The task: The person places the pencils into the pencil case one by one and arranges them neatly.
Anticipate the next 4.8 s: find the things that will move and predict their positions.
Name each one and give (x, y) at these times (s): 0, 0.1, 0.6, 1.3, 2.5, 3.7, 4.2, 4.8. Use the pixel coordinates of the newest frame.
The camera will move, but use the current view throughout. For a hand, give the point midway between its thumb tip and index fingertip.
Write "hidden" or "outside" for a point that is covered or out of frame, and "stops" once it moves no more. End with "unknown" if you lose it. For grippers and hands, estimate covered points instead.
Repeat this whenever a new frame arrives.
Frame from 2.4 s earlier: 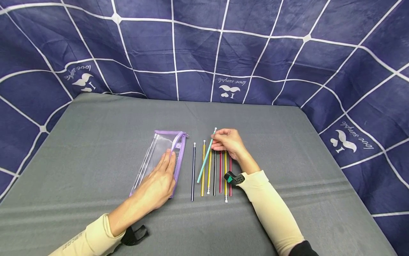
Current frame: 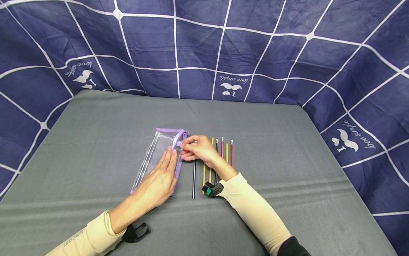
teal pencil: (166, 157) (163, 157) (151, 159) stops
red pencil: (232, 160) (232, 160) (232, 160) (232, 160) (232, 160) (232, 160) (232, 160) (234, 171)
right hand: (177, 147) (177, 146) (181, 144) (190, 143) (212, 142) (229, 149) (229, 152) (231, 152)

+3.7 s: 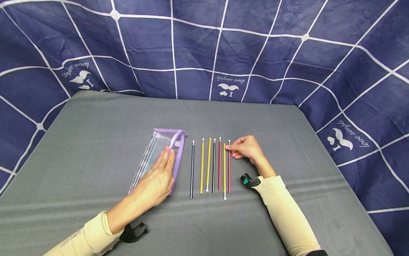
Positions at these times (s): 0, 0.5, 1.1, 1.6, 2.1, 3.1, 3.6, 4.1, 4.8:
red pencil: (229, 167) (229, 167) (231, 168) (234, 167) (233, 162) (220, 154) (208, 153) (199, 151) (193, 153)
right hand: (227, 148) (227, 152) (228, 151) (230, 150) (231, 145) (225, 139) (215, 137) (206, 136) (201, 137)

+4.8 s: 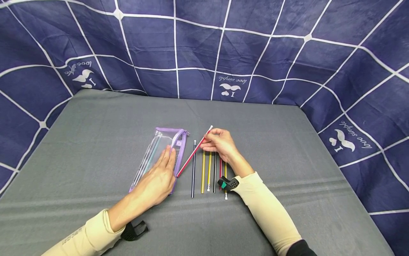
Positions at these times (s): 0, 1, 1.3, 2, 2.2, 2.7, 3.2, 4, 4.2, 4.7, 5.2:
red pencil: (194, 152) (179, 154) (179, 147) hidden hidden hidden hidden hidden hidden hidden hidden
right hand: (203, 137) (182, 148) (176, 149) (178, 146) (181, 145) (190, 145) (198, 144) (215, 143) (219, 143) (224, 149) (223, 154)

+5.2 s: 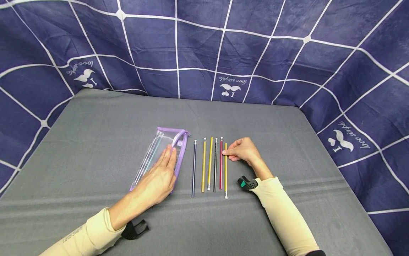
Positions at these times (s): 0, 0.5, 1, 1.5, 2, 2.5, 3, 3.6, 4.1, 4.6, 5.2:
yellow pencil: (226, 170) (227, 171) (229, 171) (231, 169) (230, 163) (222, 159) (215, 155) (203, 153) (193, 151) (181, 155) (178, 151)
right hand: (223, 154) (224, 154) (226, 154) (228, 152) (228, 145) (223, 141) (219, 137) (209, 136) (202, 135) (188, 140) (177, 146)

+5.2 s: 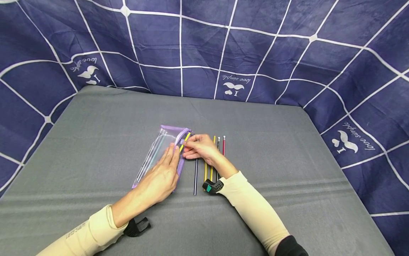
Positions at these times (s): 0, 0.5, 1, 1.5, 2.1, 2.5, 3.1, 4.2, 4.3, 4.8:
yellow pencil: (181, 149) (180, 141) stops
pinkish-red pencil: (224, 149) (224, 149) (224, 149) (224, 149) (224, 149) (224, 149) (224, 149) (224, 149) (224, 149) (225, 163)
right hand: (180, 145) (180, 144) (183, 143) (189, 143) (196, 142) (205, 140) (215, 139) (220, 149) stops

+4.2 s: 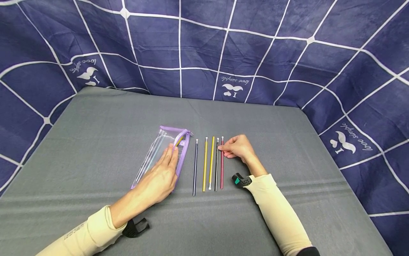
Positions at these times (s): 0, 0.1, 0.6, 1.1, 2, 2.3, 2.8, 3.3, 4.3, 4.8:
pinkish-red pencil: (222, 163) (222, 163) (223, 164) (224, 163) (226, 161) (225, 158) (221, 155) (216, 154) (204, 151) (196, 151)
right hand: (219, 149) (219, 150) (220, 150) (221, 149) (225, 146) (225, 144) (224, 141) (219, 140) (209, 139) (202, 138)

